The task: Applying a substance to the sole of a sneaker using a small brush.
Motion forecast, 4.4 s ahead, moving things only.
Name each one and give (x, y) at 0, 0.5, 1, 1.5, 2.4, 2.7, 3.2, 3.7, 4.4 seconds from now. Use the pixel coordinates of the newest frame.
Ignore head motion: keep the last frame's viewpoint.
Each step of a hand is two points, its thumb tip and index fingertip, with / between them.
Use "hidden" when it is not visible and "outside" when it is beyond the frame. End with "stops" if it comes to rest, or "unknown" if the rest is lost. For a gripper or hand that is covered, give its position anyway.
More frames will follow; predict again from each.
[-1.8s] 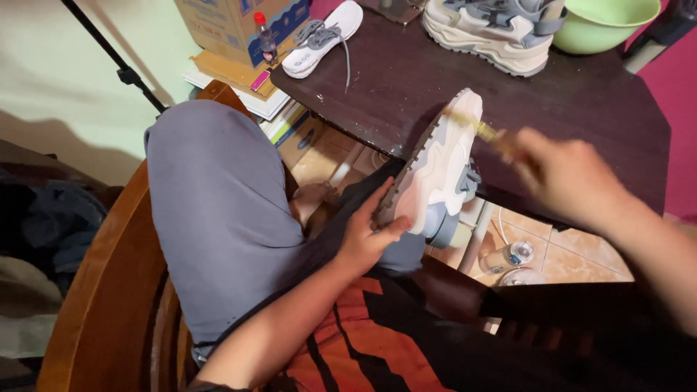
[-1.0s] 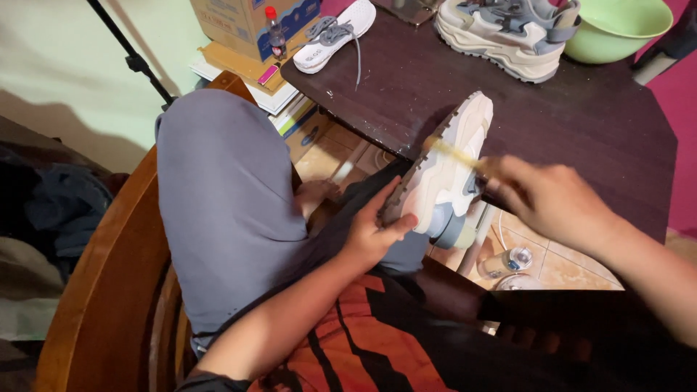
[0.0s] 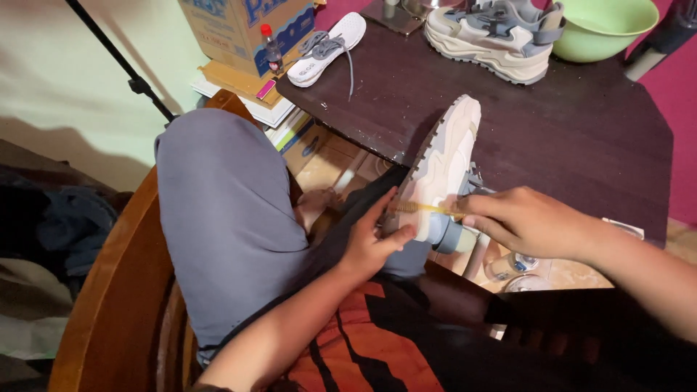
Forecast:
yellow toothbrush: (433, 209) (439, 200) (450, 168) (457, 189) (457, 160) (465, 146) (490, 120) (494, 113) (447, 191)
left hand: (412, 230)/(396, 190) (409, 228)/(396, 194) (406, 220)/(389, 190) (402, 223)/(389, 192) (401, 219)/(389, 191) (405, 220)/(390, 190) (401, 215)/(390, 192) stops
right hand: (468, 223)/(454, 216) (470, 213)/(446, 202) (477, 190)/(460, 173) (497, 204)/(477, 201) (491, 187)/(468, 167) (501, 176)/(482, 152) (521, 155)/(503, 124) (530, 151)/(508, 119) (485, 203)/(461, 191)

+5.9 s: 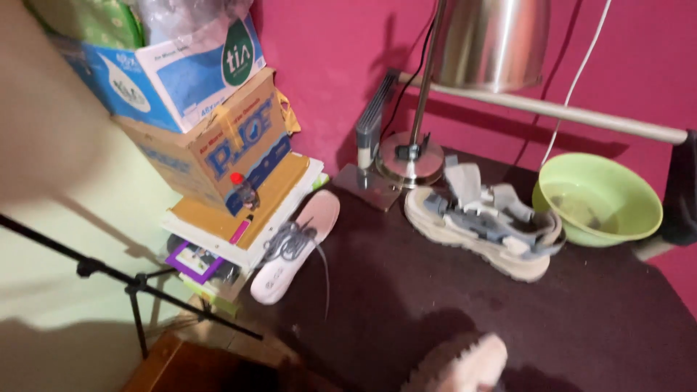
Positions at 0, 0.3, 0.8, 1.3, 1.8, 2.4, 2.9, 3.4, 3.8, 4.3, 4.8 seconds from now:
white and grey sneaker: hidden (418, 293) (410, 272) (410, 282) (407, 271) (411, 277) (404, 291) (409, 303) (409, 303) (413, 322) (413, 317)
yellow toothbrush: hidden (530, 296) (558, 206) (586, 121) (562, 77) (520, 246) (488, 244) (499, 256) (463, 297) (507, 264) (502, 275)
right hand: (548, 372)/(547, 370) (559, 302)/(554, 291) (566, 234)/(574, 215) (609, 145)/(604, 133) (586, 82)/(580, 87) (549, 270)/(537, 242) (510, 267)/(500, 253) (518, 282)/(506, 265) (491, 296)/(476, 289) (537, 270)/(528, 273) (524, 282)/(514, 289)

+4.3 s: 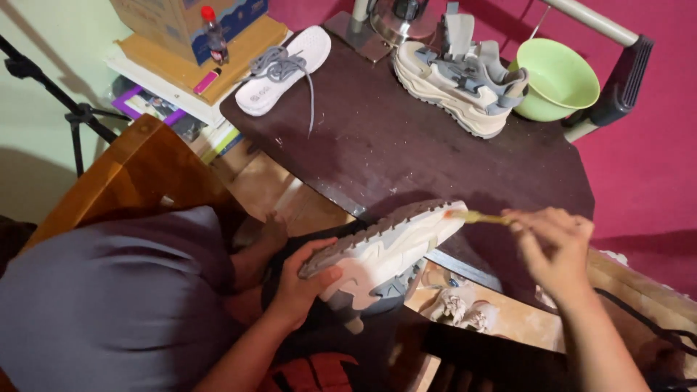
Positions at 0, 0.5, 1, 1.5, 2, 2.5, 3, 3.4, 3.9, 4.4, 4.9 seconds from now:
white and grey sneaker: (381, 257) (383, 252) (387, 254) (384, 257) (385, 256) (381, 253) (385, 256) (396, 258) stops
yellow toothbrush: (485, 218) (479, 225) (440, 246) (480, 214) (479, 210) (447, 226) (482, 221) (483, 221) (466, 219) (436, 254) (437, 247)
left hand: (340, 269)/(336, 241) (345, 275)/(339, 243) (348, 277)/(341, 247) (340, 274)/(339, 245) (339, 272)/(339, 244) (337, 271)/(337, 244) (343, 275)/(338, 245) (362, 299)/(348, 252) (368, 308)/(353, 257) stops
right hand: (511, 227)/(502, 229) (498, 234)/(486, 239) (482, 253)/(465, 237) (502, 230)/(490, 220) (502, 224)/(489, 216) (483, 236)/(471, 227) (511, 231)/(497, 224) (506, 229)/(497, 226) (490, 235)/(485, 240) (466, 263)/(453, 246) (466, 256)/(463, 249)

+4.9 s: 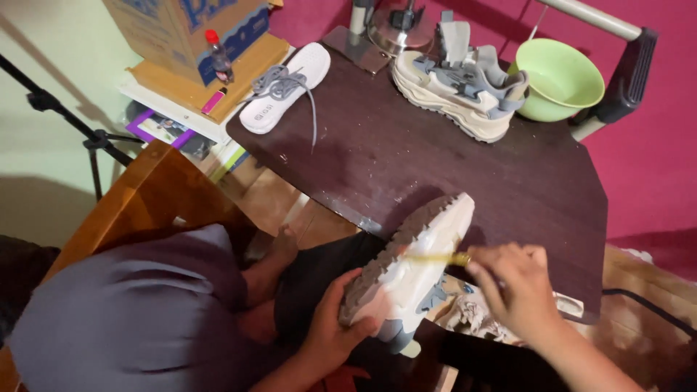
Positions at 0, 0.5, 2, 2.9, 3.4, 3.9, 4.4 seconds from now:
yellow toothbrush: (444, 258) (464, 246) (445, 267) (441, 266) (442, 263) (451, 249) (495, 218)
right hand: (474, 267)/(471, 259) (490, 258)/(486, 256) (475, 268)/(476, 277) (468, 272)/(474, 271) (477, 268)/(471, 268) (484, 250)/(483, 254) (509, 232)/(513, 244)

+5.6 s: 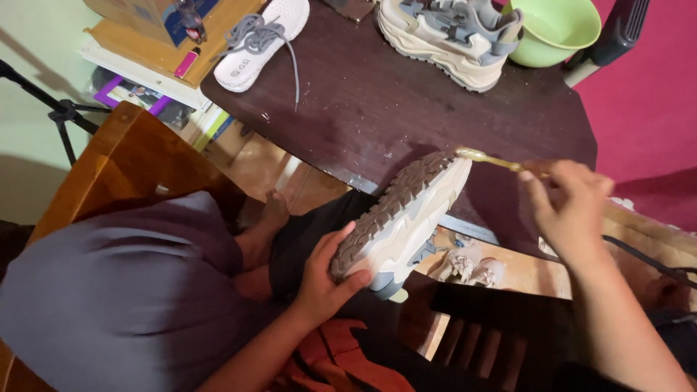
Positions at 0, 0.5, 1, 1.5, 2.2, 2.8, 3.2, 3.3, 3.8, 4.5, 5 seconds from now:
yellow toothbrush: (498, 162) (460, 198) (459, 200) (464, 191) (434, 221) (424, 227) (473, 181) (435, 216) (458, 198) (470, 175) (483, 167)
left hand: (368, 273)/(353, 225) (366, 270)/(351, 224) (368, 273)/(351, 227) (370, 275)/(353, 227) (372, 278)/(355, 229) (379, 283)/(355, 228) (369, 277)/(353, 229) (368, 274)/(353, 228) stops
right hand: (519, 177)/(523, 181) (482, 202)/(478, 202) (492, 200)/(488, 206) (509, 215)/(506, 212) (475, 224)/(468, 236) (467, 230)/(464, 234) (510, 202)/(505, 198) (471, 220)/(463, 225) (484, 211)/(472, 212) (503, 187)/(501, 180) (503, 181)/(501, 179)

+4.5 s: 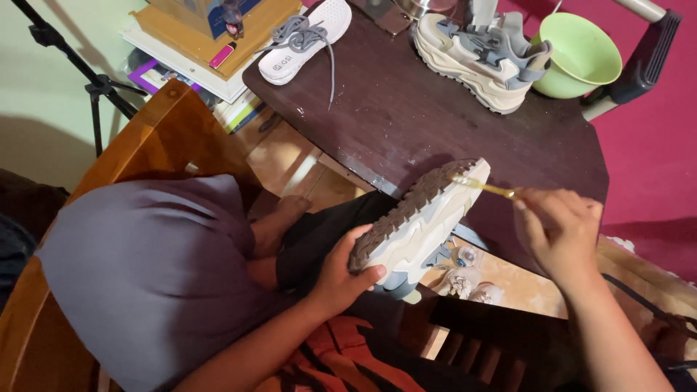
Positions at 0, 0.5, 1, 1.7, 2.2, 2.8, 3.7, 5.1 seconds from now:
white and grey sneaker: (419, 225) (419, 226) (419, 227) (410, 225) (409, 226) (413, 229) (419, 231) (449, 208)
yellow toothbrush: (492, 188) (506, 182) (504, 177) (511, 178) (500, 203) (514, 194) (474, 221) (511, 195)
left hand: (382, 269)/(374, 229) (383, 268)/(374, 229) (380, 266)/(372, 227) (360, 243)/(349, 215) (366, 255)/(348, 217) (371, 262)/(352, 220) (383, 258)/(365, 215) (429, 255)/(420, 215)
right hand: (523, 203)/(522, 196) (524, 197)/(522, 195) (521, 192)/(522, 188) (526, 187)/(520, 182) (516, 194)/(513, 202) (528, 189)/(528, 196) (497, 212)/(517, 221) (512, 191)/(544, 203)

